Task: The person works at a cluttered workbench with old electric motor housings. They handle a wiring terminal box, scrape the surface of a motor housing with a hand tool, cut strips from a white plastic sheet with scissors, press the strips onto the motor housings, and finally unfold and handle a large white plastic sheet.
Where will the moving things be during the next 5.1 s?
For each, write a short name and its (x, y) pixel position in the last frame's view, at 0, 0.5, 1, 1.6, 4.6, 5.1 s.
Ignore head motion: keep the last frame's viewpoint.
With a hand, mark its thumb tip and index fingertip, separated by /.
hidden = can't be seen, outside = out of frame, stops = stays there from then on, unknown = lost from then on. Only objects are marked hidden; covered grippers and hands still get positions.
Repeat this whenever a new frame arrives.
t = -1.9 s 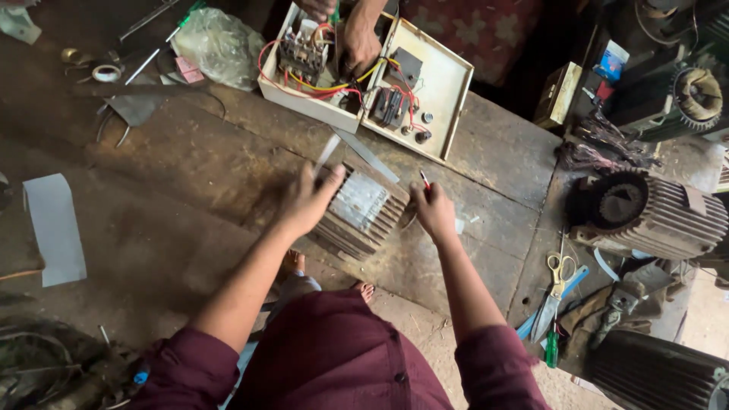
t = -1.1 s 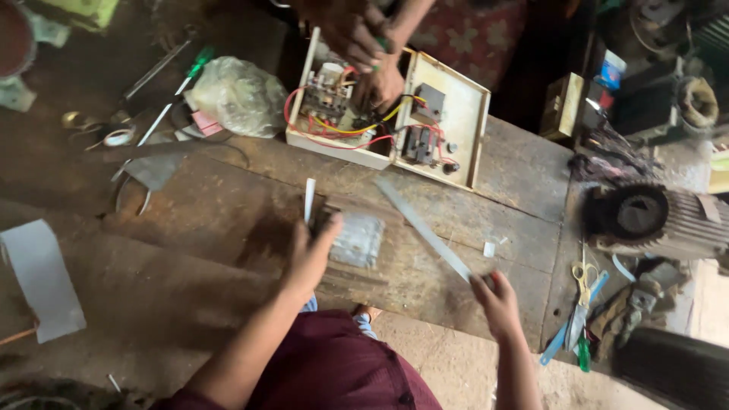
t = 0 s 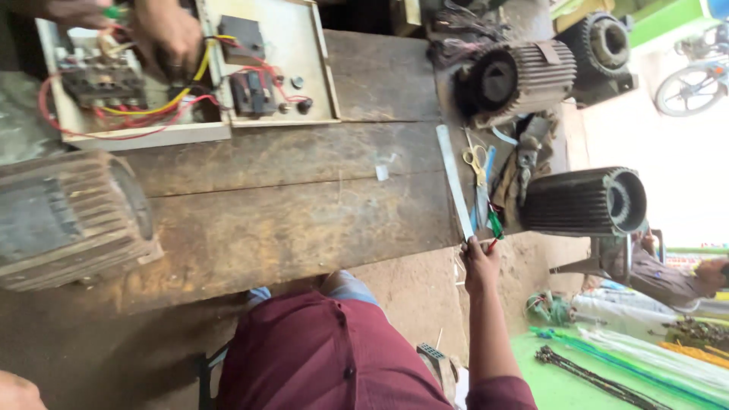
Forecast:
steel ruler: (454, 182) (461, 159) (461, 159) (455, 164) stops
short white plastic strip: (86, 148) (201, 124) (352, 229) (403, 239) (493, 153) (493, 153)
red and black pen: (492, 244) (495, 215) (489, 203) (445, 222) (520, 267) (502, 261)
left hand: outside (210, 149)/(208, 148) (347, 240)/(335, 238) (405, 240)/(387, 242) unknown
right hand: (470, 233)/(472, 237) (480, 209)/(484, 214) (475, 204)/(489, 198) (426, 234)/(448, 234) (520, 269)/(525, 268) (499, 261)/(502, 260)

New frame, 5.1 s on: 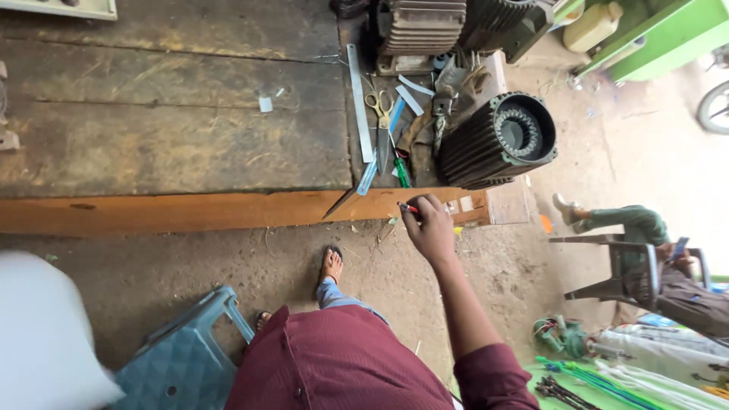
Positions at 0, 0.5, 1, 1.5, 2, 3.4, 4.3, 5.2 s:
short white plastic strip: (409, 100) (409, 100) (409, 100) (406, 97) (457, 166) (280, 133) (252, 159) (203, 141)
red and black pen: (409, 208) (409, 169) (409, 173) (412, 105) hidden (305, 141) (292, 145) (441, 159)
large white plastic sheet: hidden hidden (256, 79) (202, 62) (237, 67) (262, 89) (264, 101) (289, 92)
right hand: (404, 208)/(410, 209) (399, 168)/(411, 173) (395, 177)/(414, 175) (413, 105)/(418, 94) (440, 178)/(449, 185) (289, 149)/(298, 154) (276, 154)/(299, 154) (419, 154)/(425, 159)

